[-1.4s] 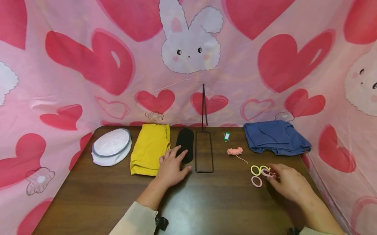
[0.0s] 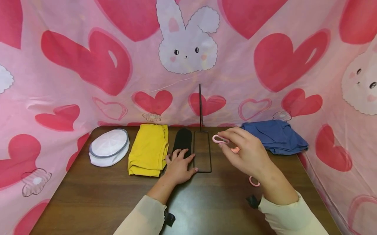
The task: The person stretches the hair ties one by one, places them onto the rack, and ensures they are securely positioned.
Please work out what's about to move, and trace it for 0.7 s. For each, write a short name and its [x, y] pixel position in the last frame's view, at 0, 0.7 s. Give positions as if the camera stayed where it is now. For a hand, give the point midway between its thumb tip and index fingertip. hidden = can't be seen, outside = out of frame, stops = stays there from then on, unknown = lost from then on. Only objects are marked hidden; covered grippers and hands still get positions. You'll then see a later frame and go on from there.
pink hair tie: [220, 139] [207, 129]
right hand: [220, 141] [206, 130]

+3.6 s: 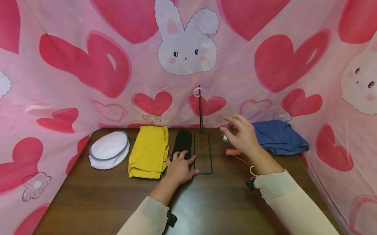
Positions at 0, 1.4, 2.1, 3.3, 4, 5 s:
yellow hair tie: [254, 171] [254, 171] [254, 171] [240, 156] [225, 146] [210, 130]
right hand: [223, 124] [253, 166] [255, 171] [240, 157] [224, 148] [211, 131]

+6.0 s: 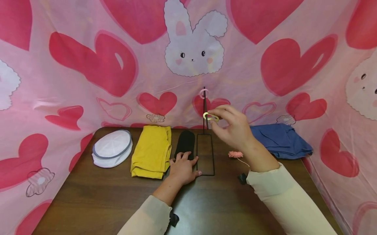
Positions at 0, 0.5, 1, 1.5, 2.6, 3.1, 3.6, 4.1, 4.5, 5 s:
yellow hair tie: [210, 117] [210, 106] [207, 96] stops
right hand: [210, 117] [208, 105] [208, 95] [213, 100] [231, 136] [246, 149] [258, 160] [265, 169] [267, 175] [266, 174]

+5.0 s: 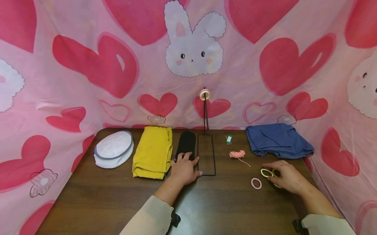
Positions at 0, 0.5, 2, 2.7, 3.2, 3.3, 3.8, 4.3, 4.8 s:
yellow hair tie: [267, 173] [261, 167] [229, 145] [215, 131] [212, 126] [212, 123] [209, 110] [208, 101] [205, 99]
right hand: [267, 173] [261, 168] [227, 146] [215, 133] [212, 127] [211, 125] [208, 110] [206, 100] [211, 105]

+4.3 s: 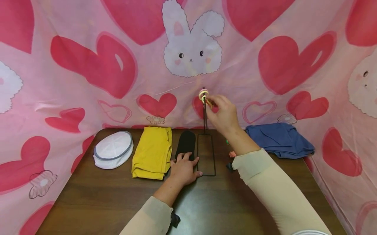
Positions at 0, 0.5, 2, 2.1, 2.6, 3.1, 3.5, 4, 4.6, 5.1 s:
yellow hair tie: [277, 173] [277, 173] [277, 173] [277, 173] [277, 173] [277, 173] [277, 173] [276, 173] [270, 166] [259, 158]
right hand: [205, 100] [210, 104] [244, 148] [246, 151] [261, 164] [275, 169] [282, 171] [279, 172] [273, 167] [262, 160]

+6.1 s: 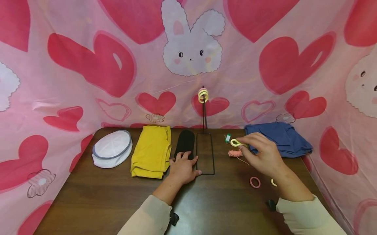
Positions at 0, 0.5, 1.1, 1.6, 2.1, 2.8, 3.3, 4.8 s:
yellow hair tie: [237, 143] [226, 137] [213, 130] [211, 125] [209, 112] [205, 99] stops
right hand: [240, 145] [228, 139] [217, 131] [212, 126] [211, 113] [207, 100] [212, 105] [243, 155]

